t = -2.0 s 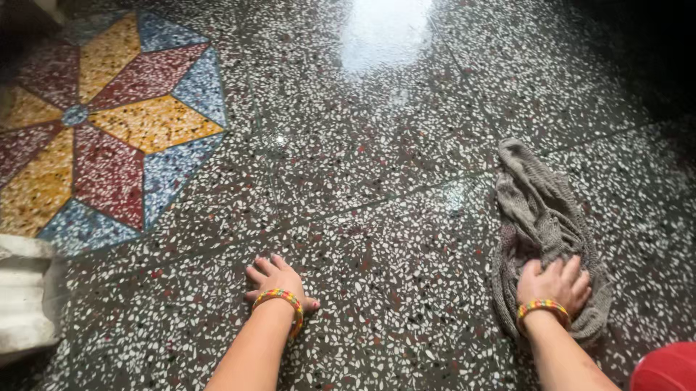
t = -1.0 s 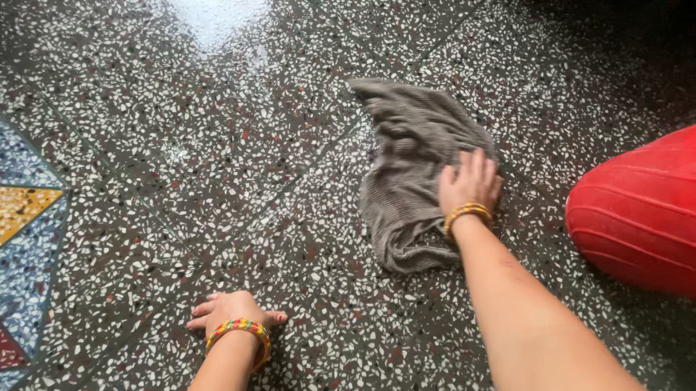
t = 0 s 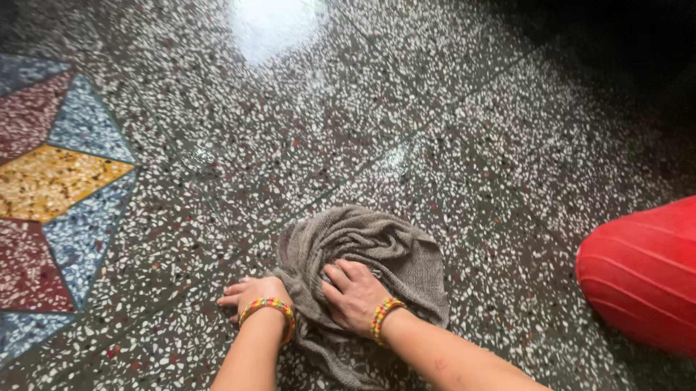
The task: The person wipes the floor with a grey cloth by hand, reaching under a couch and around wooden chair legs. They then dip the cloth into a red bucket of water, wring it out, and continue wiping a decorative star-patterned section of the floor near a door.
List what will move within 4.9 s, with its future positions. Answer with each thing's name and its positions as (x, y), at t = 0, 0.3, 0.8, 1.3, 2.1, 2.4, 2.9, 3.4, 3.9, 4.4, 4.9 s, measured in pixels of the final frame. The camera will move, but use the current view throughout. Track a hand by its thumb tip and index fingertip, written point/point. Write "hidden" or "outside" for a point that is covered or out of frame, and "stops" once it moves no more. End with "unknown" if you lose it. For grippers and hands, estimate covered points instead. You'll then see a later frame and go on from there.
grey cleaning cloth: (364, 266) (396, 263) (582, 220) outside outside outside outside outside outside outside outside
left hand: (277, 299)/(239, 279) (272, 304)/(246, 287) (391, 280)/(360, 243) outside outside outside outside outside outside outside outside
right hand: (333, 311)/(328, 277) (433, 257)/(419, 248) (607, 190)/(574, 168) outside outside outside/(664, 250) outside/(683, 242) outside outside outside outside

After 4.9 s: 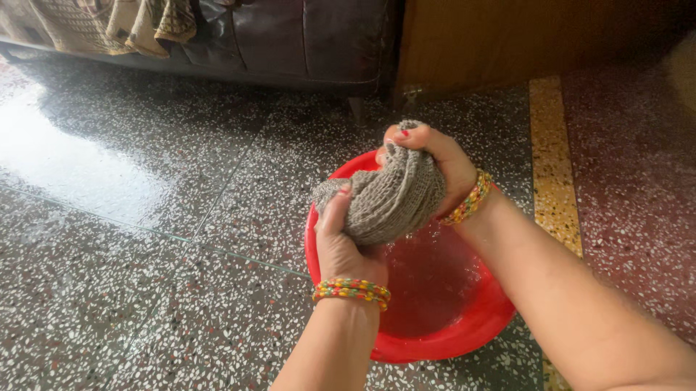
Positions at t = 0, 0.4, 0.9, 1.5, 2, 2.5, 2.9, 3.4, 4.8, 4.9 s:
grey cleaning cloth: (386, 195) (390, 194) (389, 231) (359, 241) (351, 227) (212, 269) outside outside outside outside
left hand: (341, 188)/(342, 183) (395, 202)/(371, 177) (462, 291)/(463, 277) (409, 284)/(411, 275) (401, 279)/(405, 271) (193, 303)/(155, 251) outside outside outside outside
right hand: (402, 137)/(393, 148) (394, 159)/(369, 175) (361, 215)/(334, 215) (320, 215)/(311, 220) (319, 184)/(314, 192) (216, 193)/(202, 212) outside/(70, 362) outside outside unknown

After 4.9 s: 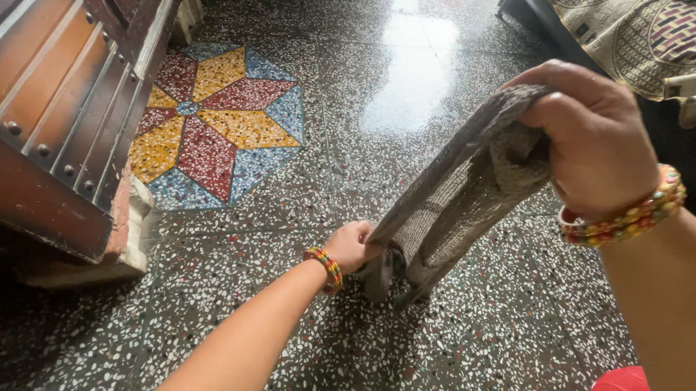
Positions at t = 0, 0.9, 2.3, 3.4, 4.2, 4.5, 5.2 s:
grey cleaning cloth: (457, 201) (378, 70) (379, 212) (448, 216) (343, 184) (372, 180) (373, 168)
left hand: (380, 247)/(368, 242) (254, 25)/(267, 11) (365, 305)/(361, 285) (320, 230)/(262, 226) (319, 233)/(263, 225) (312, 221)/(263, 224) (276, 147)/(242, 145)
right hand: (533, 105)/(510, 89) (581, 17)/(565, 13) (342, 229)/(342, 204) (464, 181)/(489, 183) (338, 170)/(339, 152) (369, 169)/(380, 154) (363, 153)/(376, 136)

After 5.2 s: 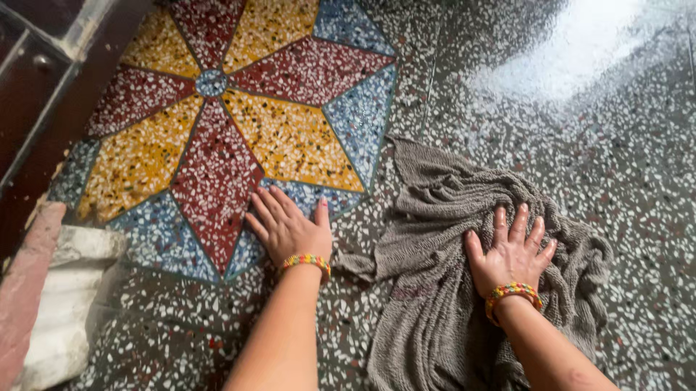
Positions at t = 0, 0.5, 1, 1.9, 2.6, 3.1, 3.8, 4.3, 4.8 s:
grey cleaning cloth: (478, 266) (494, 182) (236, 136) (510, 141) (309, 119) (220, 157) (289, 127) (374, 145) (386, 144)
left hand: (322, 199)/(268, 186) (320, 196)/(266, 183) (320, 200)/(269, 185) (322, 197)/(265, 184) (320, 206)/(277, 193) (318, 218)/(288, 204) (328, 199)/(284, 199) (321, 204)/(281, 196) (220, 119)/(178, 103)
right hand: (470, 234)/(505, 206) (490, 119)/(526, 107) (158, 206)/(141, 169) (561, 134)/(586, 151) (240, 158)/(236, 116) (179, 220)/(149, 197) (295, 121)/(298, 90) (373, 161)/(399, 135) (386, 110)/(411, 85)

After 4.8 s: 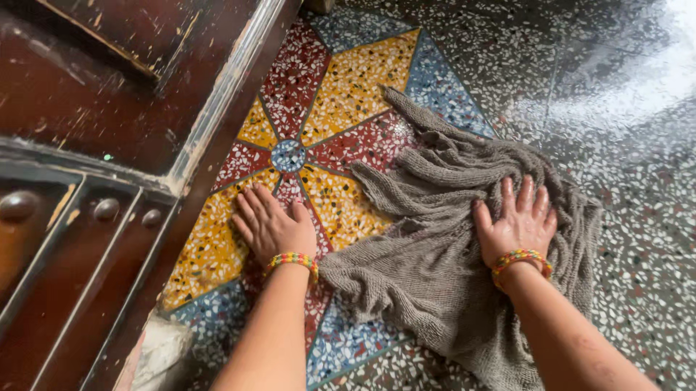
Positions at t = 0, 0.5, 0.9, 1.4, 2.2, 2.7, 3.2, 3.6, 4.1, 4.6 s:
grey cleaning cloth: (473, 239) (480, 139) (383, 83) (324, 140) (550, 167) (596, 271) (581, 257) (644, 256) outside (624, 390)
left hand: (296, 201)/(254, 183) (306, 185)/(252, 171) (306, 187)/(254, 170) (307, 191)/(256, 171) (305, 186)/(251, 173) (382, 233)/(341, 211) (526, 314)/(495, 274) (534, 309)/(499, 273) stops
right hand: (478, 203)/(510, 176) (511, 79)/(547, 73) (259, 76)/(274, 40) (209, 120)/(197, 86) (604, 187)/(631, 188) (573, 291)/(622, 279) (562, 260)/(582, 220) outside outside outside/(595, 364)

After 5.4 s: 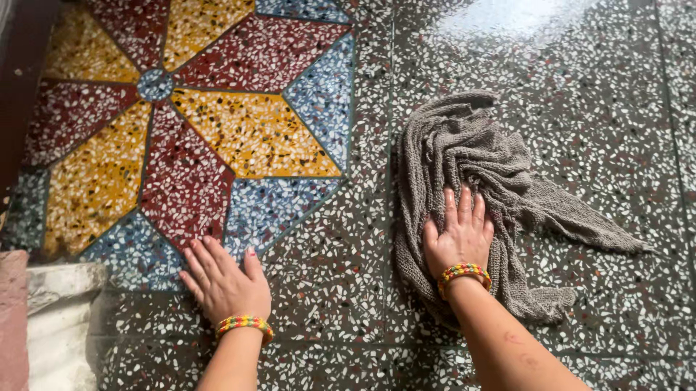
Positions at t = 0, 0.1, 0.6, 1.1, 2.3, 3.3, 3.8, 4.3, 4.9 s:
grey cleaning cloth: (478, 206) (477, 201) (466, 154) (291, 217) (248, 236) (188, 330) outside outside outside
left hand: (251, 245)/(205, 232) (248, 250)/(201, 237) (244, 250)/(195, 237) (237, 267)/(202, 251) outside outside outside outside outside
right hand: (430, 219)/(452, 185) (430, 219)/(451, 186) (408, 143)/(438, 117) (278, 278)/(268, 231) (201, 275)/(194, 229) (191, 377)/(155, 352) outside outside outside

